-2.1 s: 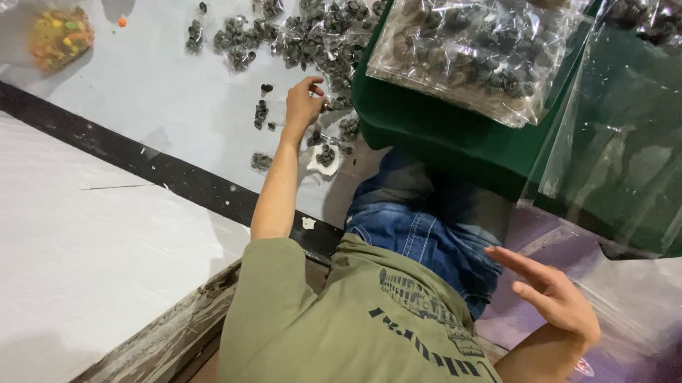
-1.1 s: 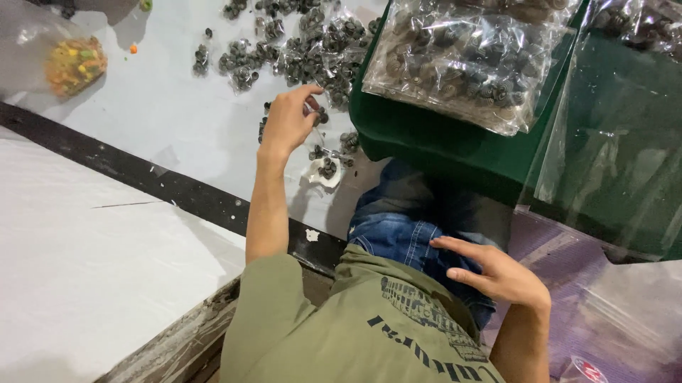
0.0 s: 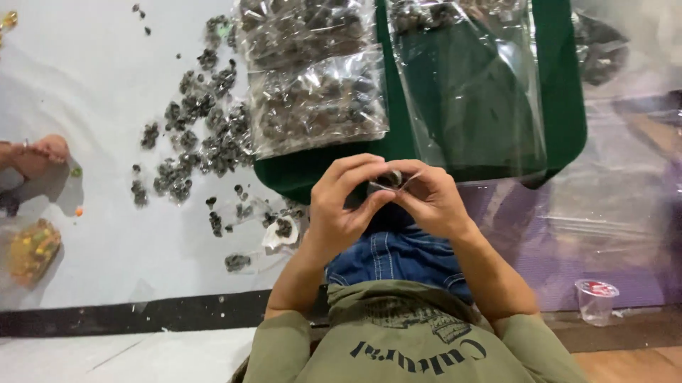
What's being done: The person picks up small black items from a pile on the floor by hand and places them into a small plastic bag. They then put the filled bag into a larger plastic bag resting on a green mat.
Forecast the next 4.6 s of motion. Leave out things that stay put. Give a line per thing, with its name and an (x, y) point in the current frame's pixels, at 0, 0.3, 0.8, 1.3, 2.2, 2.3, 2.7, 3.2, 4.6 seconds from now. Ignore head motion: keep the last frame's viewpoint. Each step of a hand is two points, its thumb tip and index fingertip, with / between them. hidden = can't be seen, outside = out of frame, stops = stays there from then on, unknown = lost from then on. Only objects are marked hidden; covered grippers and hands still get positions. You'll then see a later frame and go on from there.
small clear packet of black pieces: (392, 179) (399, 182) (421, 188) (414, 186) (404, 177) (408, 176) (416, 193) (418, 195) (477, 194)
left hand: (397, 192)/(386, 163) (390, 181)/(392, 177) (398, 185)/(398, 184) (397, 186)/(401, 183) (398, 176)/(389, 159) (398, 176)/(385, 162) (428, 204)/(417, 175) (399, 187)/(396, 173) (442, 179)/(451, 154)
right hand: (389, 194)/(384, 173) (398, 188)/(387, 166) (398, 178)/(395, 177) (400, 181)/(403, 184) (407, 193)/(413, 169) (407, 197)/(411, 171) (429, 199)/(425, 189) (428, 203)/(423, 191) (492, 178)/(486, 178)

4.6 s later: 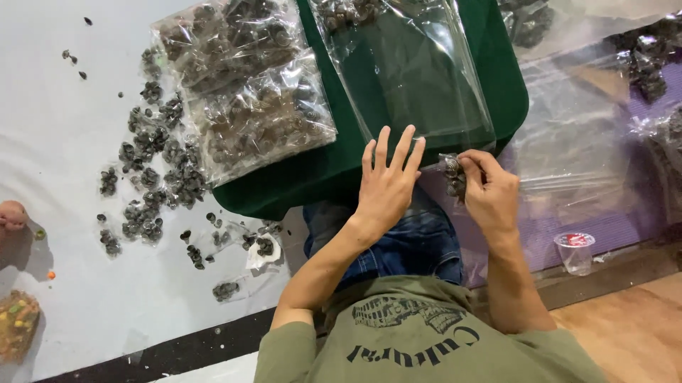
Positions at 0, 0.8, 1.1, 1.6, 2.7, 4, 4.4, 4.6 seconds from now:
small clear packet of black pieces: (454, 176) (382, 92) (366, 57) (359, 54) (347, 50) stops
left hand: (417, 166)/(421, 141) (402, 162)/(426, 133) (415, 165)/(426, 134) (406, 165)/(421, 133) (392, 159)/(402, 130) (240, 182)/(213, 170) (203, 171)/(181, 161) (205, 159)/(199, 152)
right hand: (465, 157)/(459, 158) (388, 75)/(382, 62) (370, 46)/(382, 29) (370, 47)/(368, 24) (386, 103)/(390, 59) (432, 257)/(410, 228) (436, 254)/(415, 225) (437, 254)/(415, 222)

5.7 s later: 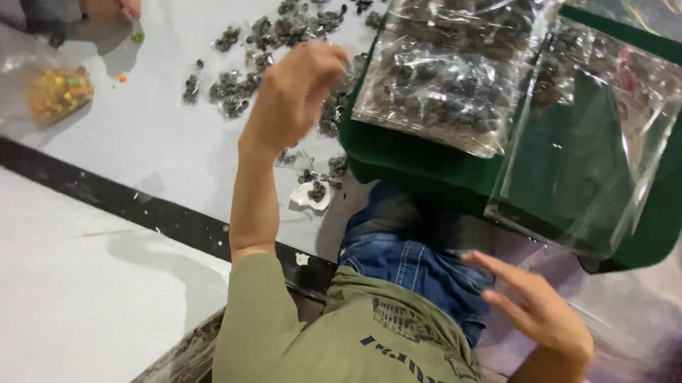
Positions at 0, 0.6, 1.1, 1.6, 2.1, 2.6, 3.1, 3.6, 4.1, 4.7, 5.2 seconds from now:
small clear packet of black pieces: (343, 70) (496, 204) (511, 229) (519, 226) (528, 259) (541, 231) (565, 150) (600, 103) (586, 106) (576, 92) (576, 92)
large clear plastic bag, partly filled: (586, 138) (586, 138) (586, 138) (586, 138) (586, 138) (571, 135) (568, 141) (578, 137) (578, 139) (593, 145) (575, 138)
left hand: (341, 73)/(341, 73) (524, 233)/(520, 171) (514, 216)/(506, 213) (523, 241)/(537, 237) (534, 242)/(524, 237) (523, 214)/(551, 194) (506, 212)/(567, 194) (513, 212)/(572, 195) (510, 216)/(570, 193) (530, 208)/(574, 188) (472, 268)/(483, 262)
right hand: (485, 301)/(474, 250) (531, 223)/(508, 211) (540, 224)/(541, 229) (528, 247)/(534, 237) (554, 263)/(560, 260) (566, 241)/(576, 222) (591, 149)/(613, 122) (610, 100)/(631, 92) (586, 106)/(598, 99) (552, 144)/(593, 114) (524, 282)/(520, 241)

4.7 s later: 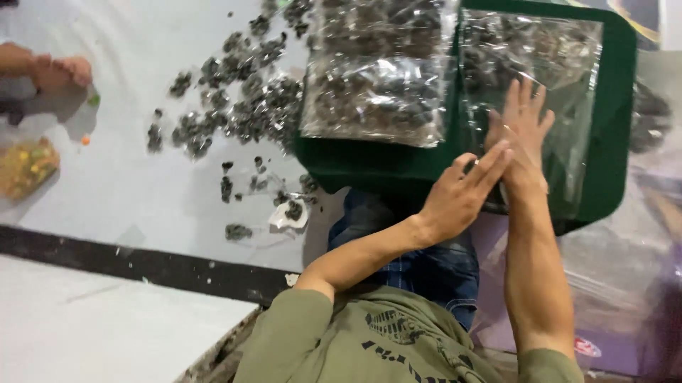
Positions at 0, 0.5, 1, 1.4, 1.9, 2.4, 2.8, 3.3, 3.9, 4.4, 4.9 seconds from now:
small clear packet of black pieces: hidden hidden hidden hidden (279, 85) (280, 82) (261, 92) (291, 167) (500, 222) (497, 187) (501, 179)
large clear plastic bag, partly filled: (527, 109) (511, 105) (511, 105) (511, 105) (511, 105) (511, 105) (511, 105) (511, 105) (511, 105) (503, 103) (504, 96)
left hand: (478, 179)/(506, 151) (426, 245)/(429, 236) (287, 150)/(275, 134) (260, 120)/(255, 115) (279, 85)/(261, 70) (282, 88)/(274, 79) (263, 94)/(253, 88) (291, 171)/(278, 166) (491, 228)/(485, 212) (486, 178)/(510, 154) (486, 154)/(497, 148)
right hand: (490, 116)/(515, 81) (488, 248)/(476, 211) (498, 274)/(483, 242) (497, 272)/(484, 241) (504, 274)/(491, 248) (495, 263)/(484, 242) (490, 268)/(479, 242) (457, 272)/(441, 234) (507, 228)/(508, 210) (518, 188)/(509, 180) (520, 185)/(510, 171)

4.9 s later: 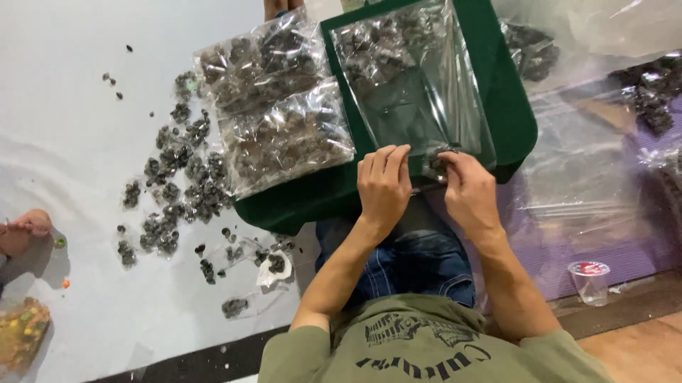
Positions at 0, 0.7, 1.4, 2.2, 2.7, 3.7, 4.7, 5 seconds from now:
small clear packet of black pieces: (438, 164) (431, 61) (432, 47) (400, 58) stops
large clear plastic bag, partly filled: (411, 89) (414, 93) (420, 93) (417, 93) (421, 95) (384, 104) stops
left hand: (406, 152)/(412, 143) (408, 158)/(411, 147) (413, 158)/(414, 148) (411, 156)/(412, 144) (411, 155)/(412, 142) (196, 170)/(199, 166) (213, 163)/(210, 158) (209, 153)/(205, 149)
right hand: (450, 165)/(436, 157) (437, 81)/(431, 52) (424, 65)/(419, 43) (403, 91)/(415, 56) (413, 127)/(420, 91) (444, 255)/(421, 232) (445, 249)/(429, 229) (452, 243)/(436, 225)

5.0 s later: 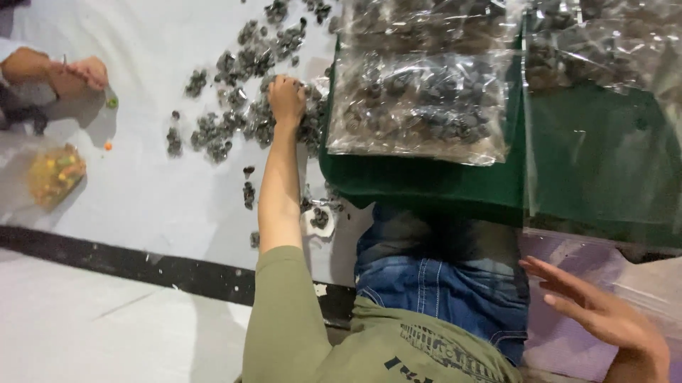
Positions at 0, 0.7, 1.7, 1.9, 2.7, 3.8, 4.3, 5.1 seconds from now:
small clear packet of black pieces: hidden (288, 94) (248, 135) (259, 157) (481, 216) (549, 267) (561, 242) (577, 115)
large clear plastic bag, partly filled: (605, 117) (605, 117) (605, 117) (605, 117) (605, 117) (605, 117) (605, 117) (576, 109)
left hand: (301, 89)/(298, 83) (295, 99)/(292, 94) (261, 132)/(250, 123) (282, 149)/(259, 140) (474, 211)/(452, 177) (556, 272)/(547, 258) (540, 218)/(550, 205) (542, 205)/(599, 181)
right hand: (547, 294)/(528, 265) (553, 295)/(543, 266) (527, 300)/(508, 262) (501, 310)/(475, 270) (496, 219)/(494, 222) (558, 273)/(556, 268) (588, 263)/(574, 249) (573, 112)/(612, 89)

